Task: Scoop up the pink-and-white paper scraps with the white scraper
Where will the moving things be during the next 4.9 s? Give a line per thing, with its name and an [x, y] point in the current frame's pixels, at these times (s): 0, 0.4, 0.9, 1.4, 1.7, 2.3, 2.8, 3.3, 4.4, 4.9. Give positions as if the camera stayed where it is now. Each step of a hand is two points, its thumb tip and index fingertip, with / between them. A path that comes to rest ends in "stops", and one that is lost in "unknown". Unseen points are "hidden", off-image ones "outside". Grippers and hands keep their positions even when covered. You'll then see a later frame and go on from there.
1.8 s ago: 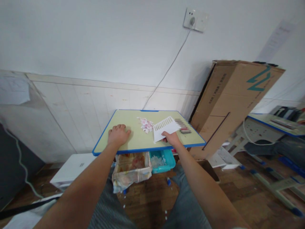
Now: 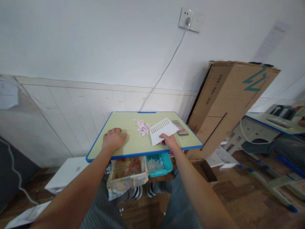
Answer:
white slotted plastic scraper: [163, 131] [164, 125] [163, 126] [162, 127] [163, 126] [166, 125] [166, 125] [167, 126] [166, 134] [165, 134]
small pink-and-white paper scrap: hidden hidden hidden [148, 136] [149, 135] [151, 135] [151, 134] [151, 135] [152, 146] [152, 146]
left hand: [124, 133]/[120, 132] [122, 134]/[119, 132] [123, 121]/[121, 120] [124, 121]/[122, 121] [124, 120]/[121, 120] [124, 120]/[122, 120] [124, 120]/[123, 120] [125, 120]/[123, 120] [127, 121]/[125, 120] [129, 122]/[127, 121]
right hand: [157, 135]/[160, 136] [157, 129]/[159, 132] [155, 128]/[157, 136] [155, 130]/[157, 138] [156, 130]/[158, 136] [158, 129]/[160, 136] [158, 126]/[160, 135] [158, 129]/[161, 138] [159, 137]/[162, 147] [157, 137]/[161, 147]

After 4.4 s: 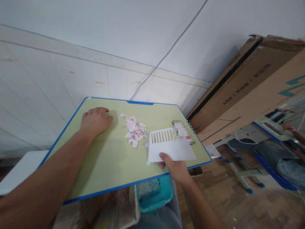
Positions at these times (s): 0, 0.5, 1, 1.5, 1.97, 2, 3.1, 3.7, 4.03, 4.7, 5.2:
white slotted plastic scraper: [169, 146] [169, 147] [168, 148] [167, 153] [167, 154] [167, 153] [167, 136] [174, 139] [173, 143] [169, 150] [168, 151]
small pink-and-white paper scrap: [149, 163] [149, 166] [149, 169] [150, 177] hidden hidden hidden hidden hidden hidden hidden
small pink-and-white paper scrap: hidden hidden hidden hidden hidden hidden [145, 144] [150, 150] [148, 159] [149, 175] [149, 177]
left hand: [110, 116]/[107, 112] [113, 117]/[111, 114] [113, 116]/[110, 113] [113, 116]/[110, 113] [114, 117]/[111, 113] stops
right hand: [159, 152]/[162, 166] [157, 153]/[161, 166] [158, 156]/[162, 164] [157, 162]/[162, 165] [157, 164]/[164, 166] [157, 164]/[164, 166] [156, 139]/[157, 151] [161, 142]/[164, 155] [161, 149]/[163, 161] [158, 160]/[164, 167] [159, 161]/[165, 167]

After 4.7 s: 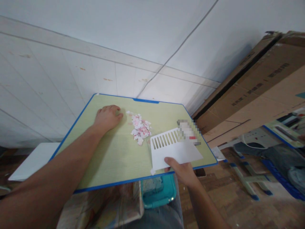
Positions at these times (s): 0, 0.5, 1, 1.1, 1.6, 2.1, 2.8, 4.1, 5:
white slotted plastic scraper: [173, 149] [173, 149] [172, 150] [172, 149] [171, 150] [174, 146] [173, 134] [166, 147] [158, 148]
small pink-and-white paper scrap: [153, 172] [153, 173] [154, 175] [154, 175] [154, 179] hidden hidden hidden hidden
right hand: [163, 157]/[168, 165] [163, 158]/[169, 165] [162, 160]/[168, 168] [162, 159]/[168, 168] [162, 160]/[167, 167] [165, 154]/[169, 163] [160, 137]/[162, 148] [155, 152]/[157, 167] [145, 158]/[149, 171]

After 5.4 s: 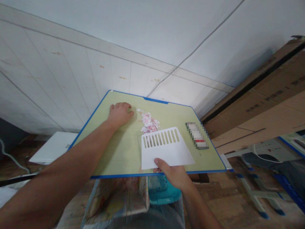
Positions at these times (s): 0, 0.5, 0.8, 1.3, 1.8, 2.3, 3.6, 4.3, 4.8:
white slotted plastic scraper: [165, 148] [165, 148] [164, 149] [163, 151] [177, 142] [183, 134] [175, 142] [165, 150] [165, 150]
right hand: [153, 157]/[156, 170] [153, 157]/[156, 171] [152, 159]/[153, 167] [151, 162]/[156, 172] [166, 147]/[166, 158] [171, 136]/[170, 146] [163, 148]/[164, 162] [154, 157]/[154, 174] [154, 158]/[153, 175]

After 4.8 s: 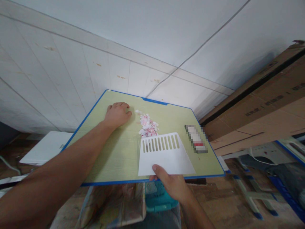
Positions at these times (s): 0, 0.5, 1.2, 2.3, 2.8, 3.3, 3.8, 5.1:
white slotted plastic scraper: [163, 155] [162, 156] [162, 157] [175, 148] [188, 138] [183, 135] [183, 139] [169, 147]
right hand: [152, 163]/[151, 181] [151, 166]/[151, 181] [150, 167]/[151, 180] [164, 155]/[163, 169] [175, 139]/[173, 148] [172, 137]/[170, 145] [171, 138]/[168, 150] [157, 151]/[156, 166]

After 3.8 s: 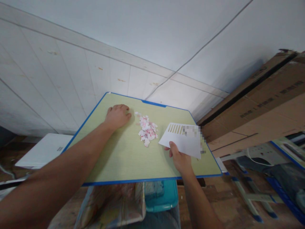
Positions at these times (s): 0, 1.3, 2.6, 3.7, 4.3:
white slotted plastic scraper: [181, 139] [168, 148] [164, 150] [160, 155] [159, 156]
small pink-and-white paper scrap: hidden [144, 158] hidden [137, 179] [135, 182]
right hand: [170, 139]/[167, 151] [157, 151]/[155, 167] [153, 157]/[153, 172] [150, 165]/[152, 176] [149, 167]/[150, 175]

